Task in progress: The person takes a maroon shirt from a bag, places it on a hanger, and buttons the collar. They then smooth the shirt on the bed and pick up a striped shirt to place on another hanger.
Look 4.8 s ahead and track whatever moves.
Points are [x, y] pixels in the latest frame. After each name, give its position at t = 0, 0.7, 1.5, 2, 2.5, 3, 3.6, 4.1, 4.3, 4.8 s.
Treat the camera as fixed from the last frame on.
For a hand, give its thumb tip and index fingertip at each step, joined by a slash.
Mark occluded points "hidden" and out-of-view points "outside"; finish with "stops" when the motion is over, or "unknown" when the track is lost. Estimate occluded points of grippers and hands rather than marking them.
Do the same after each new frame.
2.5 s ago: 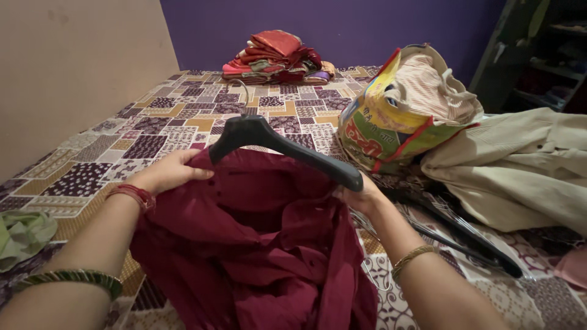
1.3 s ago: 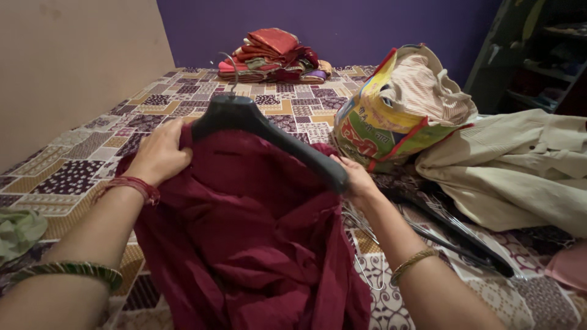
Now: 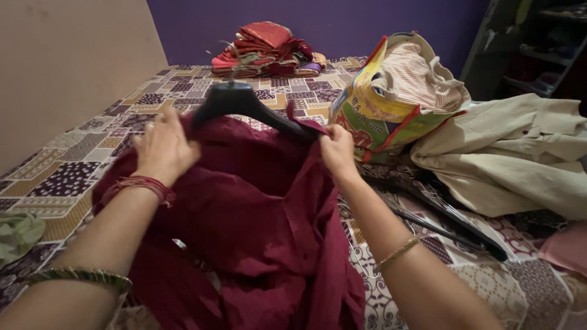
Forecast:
maroon shirt: [243, 225] [242, 217] [247, 225] [252, 225] [265, 222] [264, 228] [263, 233] [269, 224] [268, 226] [266, 234]
black plastic hanger: [234, 101] [247, 99] [250, 107] [281, 126] [275, 153] [265, 172] [279, 166] stops
left hand: [193, 144]/[174, 112] [222, 134]/[199, 118] [225, 139]/[199, 128] [249, 150]/[235, 135] [258, 171]/[248, 158] [258, 192]/[245, 186] [256, 173]/[259, 178] [269, 186]/[275, 170] [268, 184]/[273, 174] [272, 177]/[274, 174]
right hand: [323, 133]/[320, 130] [285, 146]/[309, 145] [304, 140]/[303, 136] [293, 154]/[294, 149] [288, 172]/[292, 170] [283, 192]/[275, 174] [281, 199]/[279, 194] [282, 190]/[280, 185] [278, 184]/[278, 178] [292, 176]/[290, 172]

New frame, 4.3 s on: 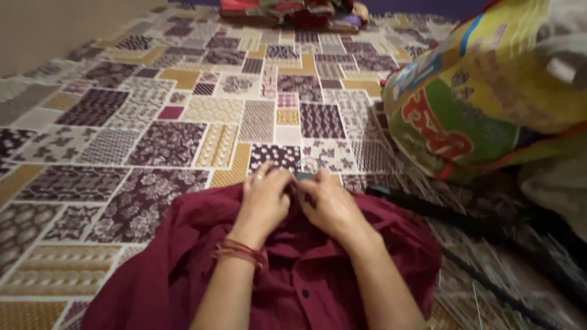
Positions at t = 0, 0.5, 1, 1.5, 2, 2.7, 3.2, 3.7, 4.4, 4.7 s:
maroon shirt: [280, 264] [277, 279] [280, 275] [277, 273] [278, 274] [277, 278] [273, 272] [275, 265] stops
left hand: [284, 194]/[293, 179] [292, 185]/[295, 180] [301, 186]/[297, 179] [296, 197]/[296, 191] [297, 189]/[294, 188] [291, 175]/[292, 185] [285, 177]/[288, 183] [297, 197]/[299, 189] [296, 193]/[296, 189] [293, 195]/[290, 191]
right hand: [301, 200]/[301, 188] [323, 189]/[320, 182] [313, 194]/[316, 191] [316, 194]/[316, 193] [317, 192]/[319, 190] [300, 191]/[298, 180] [296, 185]/[298, 175] [302, 183]/[301, 176] [304, 185]/[304, 185] [306, 189]/[308, 187]

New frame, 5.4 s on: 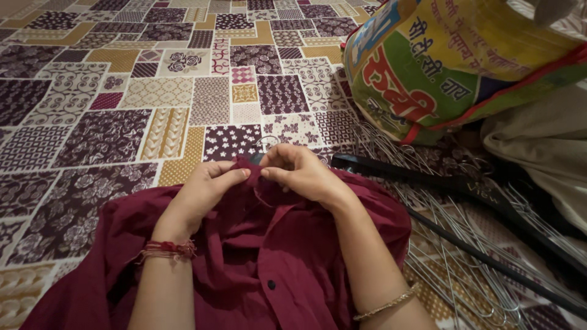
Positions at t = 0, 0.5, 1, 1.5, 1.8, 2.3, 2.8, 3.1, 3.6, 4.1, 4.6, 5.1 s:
maroon shirt: [237, 257] [236, 258] [233, 261] [230, 259] [233, 257] [233, 258] [235, 259] [232, 258] [231, 255] [233, 255] [243, 273] [248, 277]
left hand: [246, 174]/[253, 175] [233, 168]/[247, 168] [241, 186]/[239, 172] [234, 184]/[228, 177] [232, 185]/[228, 180] [225, 159]/[232, 166] [224, 159]/[231, 163] [225, 163]/[228, 169] [232, 169]/[230, 163] [226, 169]/[230, 162] [242, 187]/[242, 183] [248, 209]/[242, 206]
right hand: [265, 173]/[263, 169] [247, 187]/[249, 172] [251, 174]/[252, 169] [248, 166]/[251, 161] [249, 168]/[252, 161] [240, 172]/[241, 162] [237, 173]/[240, 163] [237, 170]/[240, 160] [246, 163]/[245, 159] [241, 158]/[243, 157] [269, 172]/[269, 167] [269, 210]/[274, 201]

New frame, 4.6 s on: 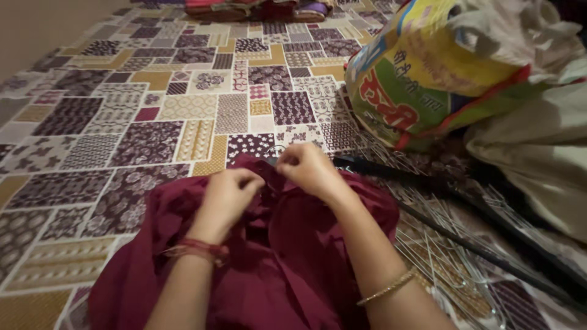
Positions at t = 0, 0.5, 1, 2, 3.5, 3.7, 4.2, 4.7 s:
maroon shirt: [257, 255] [259, 263] [260, 260] [263, 273] [257, 276] [257, 275] [255, 275] [260, 274]
left hand: [257, 182]/[257, 179] [260, 204]/[255, 201] [264, 183]/[259, 182] [270, 191]/[267, 190] [262, 197]/[262, 201] [262, 197]/[262, 199] [260, 204]/[256, 204] [259, 197]/[253, 179]
right hand: [281, 170]/[280, 165] [278, 205]/[283, 197] [283, 178]/[283, 178] [277, 190]/[281, 190] [269, 208]/[274, 202] [270, 207]/[277, 201] [271, 207]/[273, 206] [284, 190]/[280, 194]

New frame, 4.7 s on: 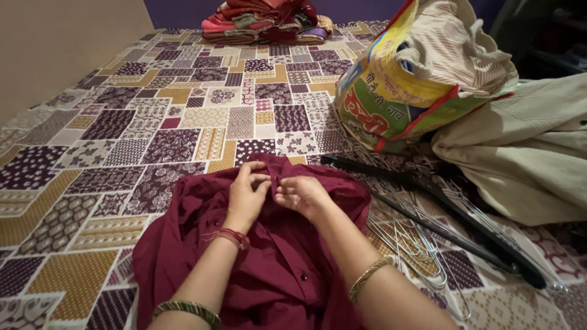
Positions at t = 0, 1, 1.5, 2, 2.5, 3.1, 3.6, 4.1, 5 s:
left hand: [265, 184]/[260, 170] [272, 195]/[282, 190] [257, 212]/[256, 209] [256, 173]/[255, 175] [273, 177]/[271, 177] [275, 179]/[272, 179] [271, 181]/[270, 183] [271, 181]/[271, 181] [264, 188]/[264, 191]
right hand: [285, 180]/[282, 184] [293, 183]/[294, 185] [293, 188]/[297, 188] [294, 175]/[296, 174] [291, 176]/[291, 175] [290, 176]/[289, 181] [277, 185]/[286, 180] [283, 182]/[282, 179] [276, 194]/[278, 197]

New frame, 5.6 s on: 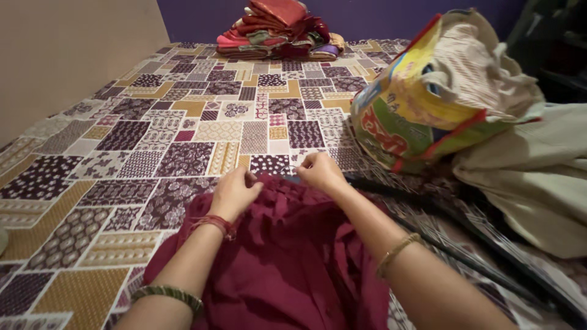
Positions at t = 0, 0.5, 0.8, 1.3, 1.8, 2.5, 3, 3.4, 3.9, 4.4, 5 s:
maroon shirt: [275, 257] [273, 247] [281, 240] [265, 196] [182, 134] [78, 35] [36, 17] [73, 60] outside outside outside
black plastic hanger: [292, 180] [294, 181] [288, 164] [246, 62] outside hidden hidden hidden hidden hidden hidden
left hand: [261, 185]/[250, 181] [265, 204]/[245, 182] [253, 196]/[244, 177] [176, 120]/[166, 95] outside unknown
right hand: [297, 169]/[304, 169] [295, 170]/[300, 172] [288, 147]/[289, 149] outside/[256, 0] outside outside unknown

